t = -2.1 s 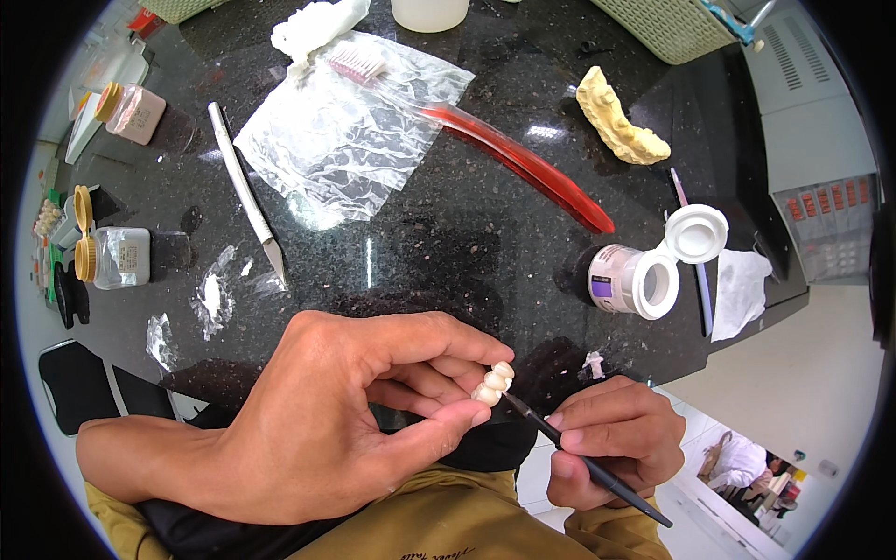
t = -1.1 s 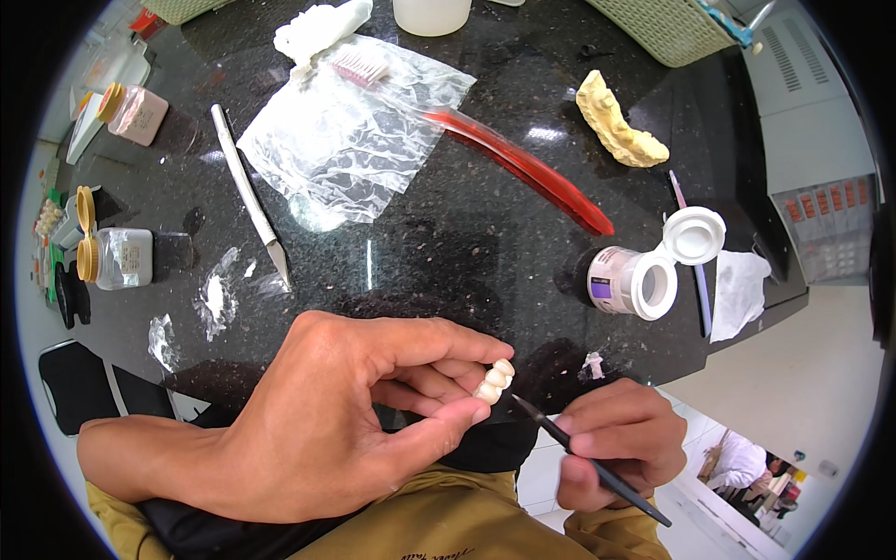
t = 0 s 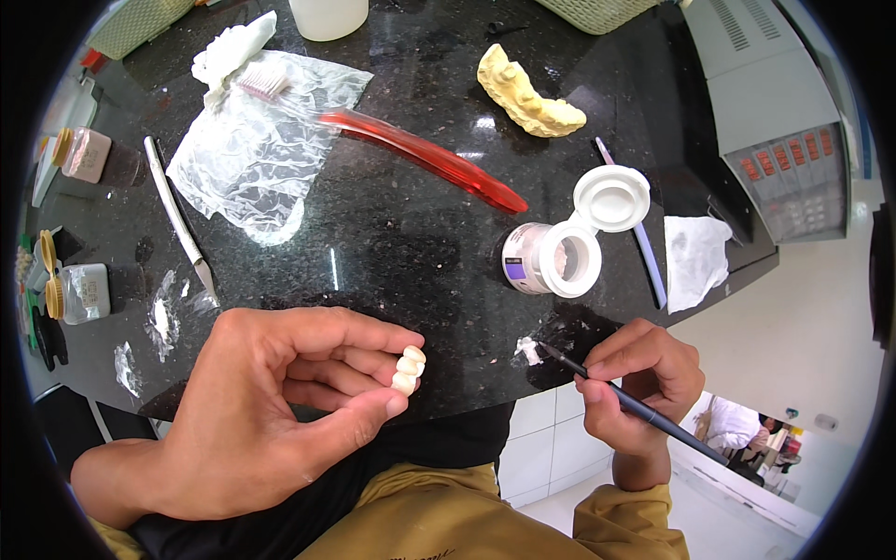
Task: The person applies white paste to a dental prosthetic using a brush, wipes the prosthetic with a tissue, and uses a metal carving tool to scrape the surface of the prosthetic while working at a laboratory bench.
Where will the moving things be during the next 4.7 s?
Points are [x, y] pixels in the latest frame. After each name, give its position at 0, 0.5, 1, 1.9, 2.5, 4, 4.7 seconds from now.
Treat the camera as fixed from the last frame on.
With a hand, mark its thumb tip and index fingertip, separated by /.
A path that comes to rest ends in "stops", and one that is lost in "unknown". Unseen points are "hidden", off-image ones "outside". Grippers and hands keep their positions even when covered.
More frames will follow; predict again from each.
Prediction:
black-handled fine brush: [630, 402] [629, 405] [537, 459] [522, 451] [521, 450] [534, 457] [512, 462]
right hand: [573, 384]/[593, 373] [571, 387]/[589, 376] [487, 447]/[514, 432] [466, 431]/[488, 422] [467, 427]/[489, 418] [471, 439]/[497, 426] [438, 442]/[473, 422]

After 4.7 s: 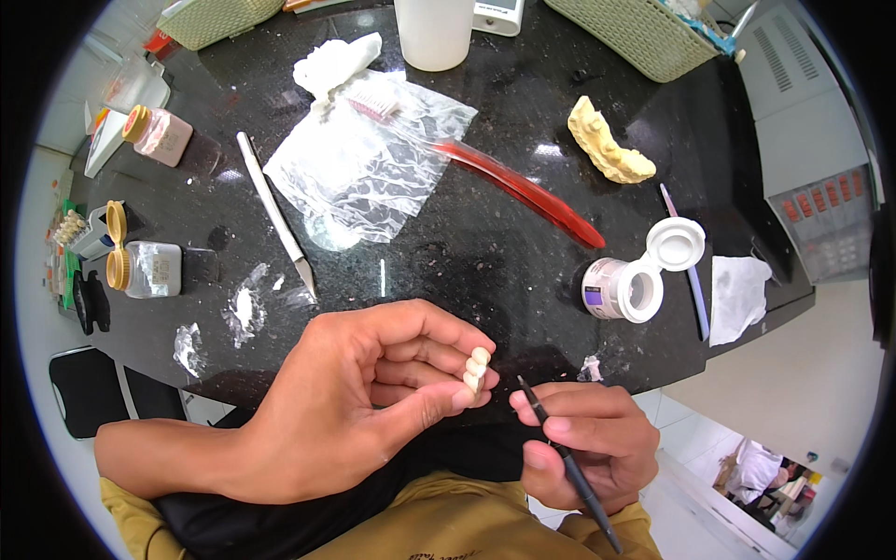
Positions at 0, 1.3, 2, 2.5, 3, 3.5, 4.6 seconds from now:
black-handled fine brush: [568, 462] [672, 426] [673, 423] [654, 439] [571, 458] stops
right hand: [505, 441]/[541, 423] [620, 395]/[647, 392] [614, 387]/[641, 389] [594, 427]/[627, 408] [510, 431]/[545, 419] [506, 429]/[540, 415] [507, 428]/[540, 413]

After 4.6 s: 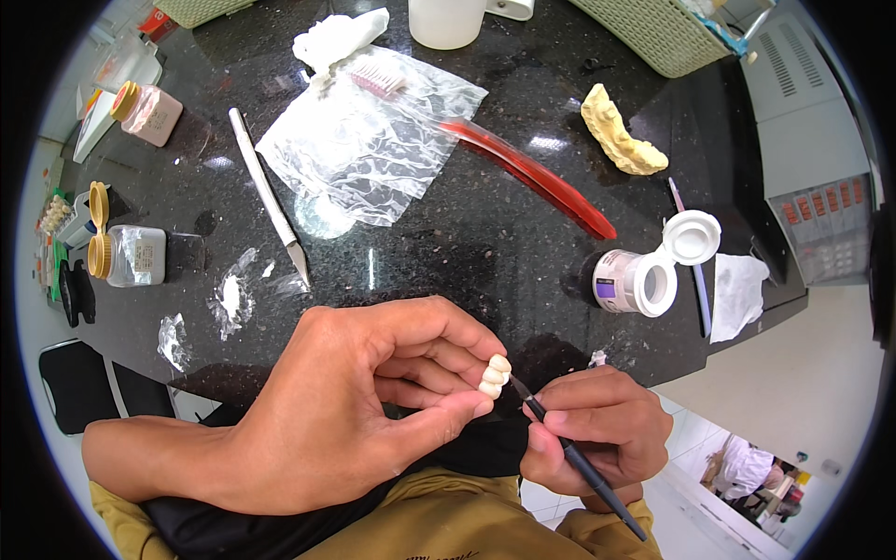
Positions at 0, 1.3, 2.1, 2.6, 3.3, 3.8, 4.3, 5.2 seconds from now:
white dental bridge prosthetic: hidden [495, 381] [495, 382] [495, 381] [495, 382] [492, 382] [472, 385] [420, 371]
black-handled fine brush: [577, 456] [583, 459] [585, 459] [583, 459] [583, 460] [592, 463] [781, 419] [656, 286]
flat white tissue: [738, 294] [738, 294] [738, 294] [738, 294] [738, 294] [738, 294] [738, 294] [718, 276]
right hand: [510, 427]/[548, 411] [516, 426]/[551, 416] [519, 429]/[555, 418] [518, 432]/[553, 419] [517, 427]/[553, 416] [524, 442]/[563, 426] [745, 368]/[745, 356] [762, 281]/[758, 293]

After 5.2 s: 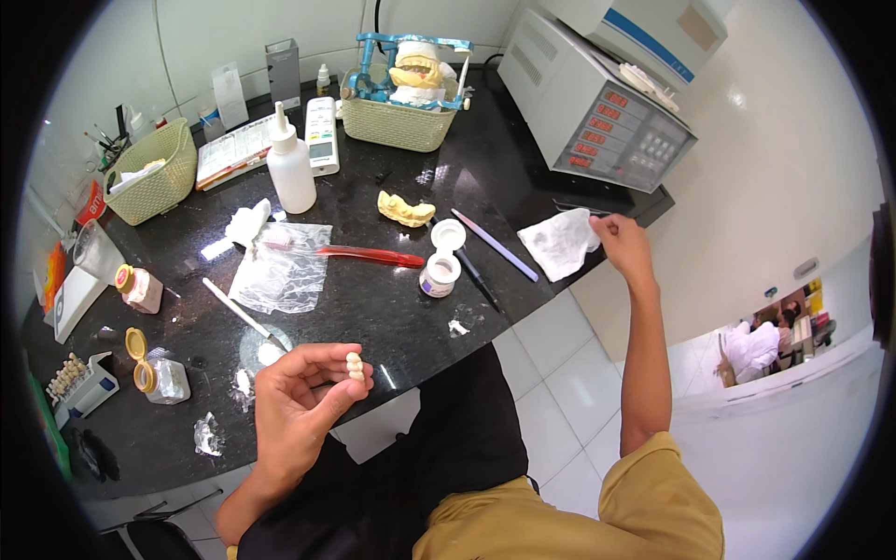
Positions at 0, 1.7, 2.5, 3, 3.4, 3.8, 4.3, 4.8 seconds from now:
white dental bridge prosthetic: [354, 367] [365, 409] [358, 403] [329, 399] [326, 398] [322, 399] [326, 407] [327, 407]
flat white tissue: [560, 242] [427, 365] [434, 367] [573, 250] stops
metal carving knife: [245, 315] [245, 315] [245, 315] [245, 315] [249, 300] [346, 302] [383, 406] [385, 409]
left hand: [362, 384]/[355, 349] [359, 431]/[361, 393] [357, 423]/[355, 385] [323, 417]/[321, 383] [319, 416]/[321, 383] [316, 417]/[320, 383] [319, 426]/[324, 390] [320, 429]/[323, 392]
right hand: [592, 220]/[602, 229] [400, 401]/[361, 379] [420, 375]/[404, 337] [582, 152]/[580, 139] [264, 309]/[261, 287] [333, 295]/[352, 292] [357, 415]/[360, 397] [354, 417]/[365, 404]

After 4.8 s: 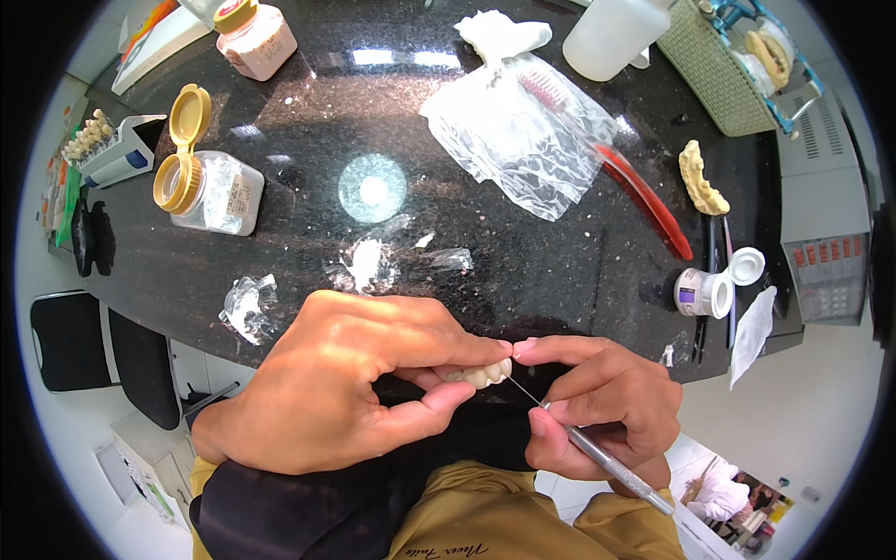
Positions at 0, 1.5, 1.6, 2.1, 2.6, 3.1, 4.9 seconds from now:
white dental bridge prosthetic: [486, 374] [486, 373] [483, 360] [484, 330] [486, 333] [485, 335] [507, 331]
black-handled fine brush: [707, 280] [707, 280] [707, 280] [707, 280] [707, 280] [707, 280] [795, 349]
metal carving knife: [588, 445] [613, 452] [611, 439] [553, 502] [579, 448] [575, 441] [598, 270]
left hand: [451, 393]/[496, 351] [450, 393]/[501, 340] [458, 387]/[496, 324] [479, 364]/[484, 297] [475, 361]/[478, 307] [476, 367]/[477, 306] [495, 353]/[517, 304]
right hand: [515, 409]/[551, 409] [533, 408]/[567, 408] [530, 405]/[574, 396] [496, 451]/[518, 458] [517, 391]/[547, 389] [500, 384]/[535, 380] [759, 320]/[770, 297]

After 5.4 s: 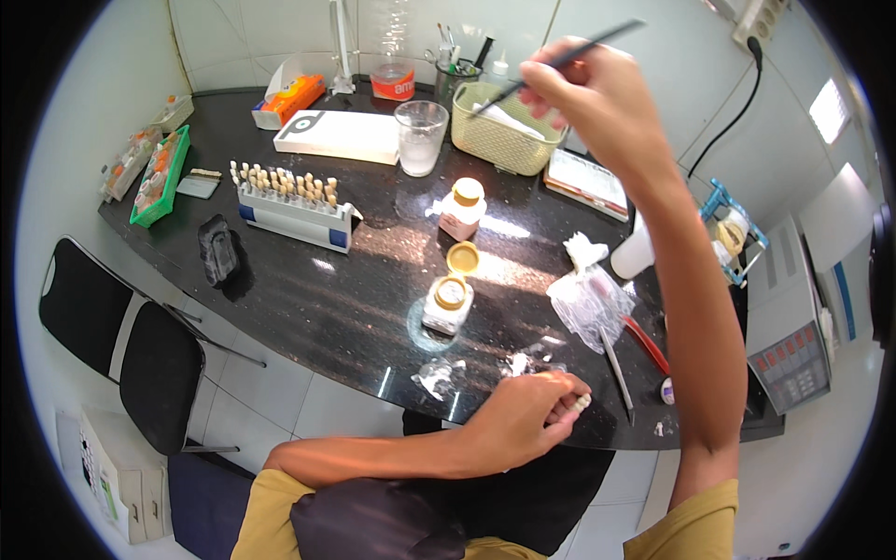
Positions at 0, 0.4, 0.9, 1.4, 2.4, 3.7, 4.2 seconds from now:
white dental bridge prosthetic: [581, 403] [576, 409] [568, 408] [565, 406] [561, 415] stops
black-handled fine brush: [560, 62] [425, 85] [651, 334] [634, 364] [618, 445] stops
left hand: [573, 413]/[583, 392] [567, 422]/[578, 393] [561, 419]/[573, 396] [559, 420]/[568, 395] [546, 427]/[570, 399] stops
right hand: [523, 71]/[526, 78] [407, 108]/[431, 100] [628, 319]/[632, 319] [620, 354]/[619, 340] [574, 437]/[594, 426] stops

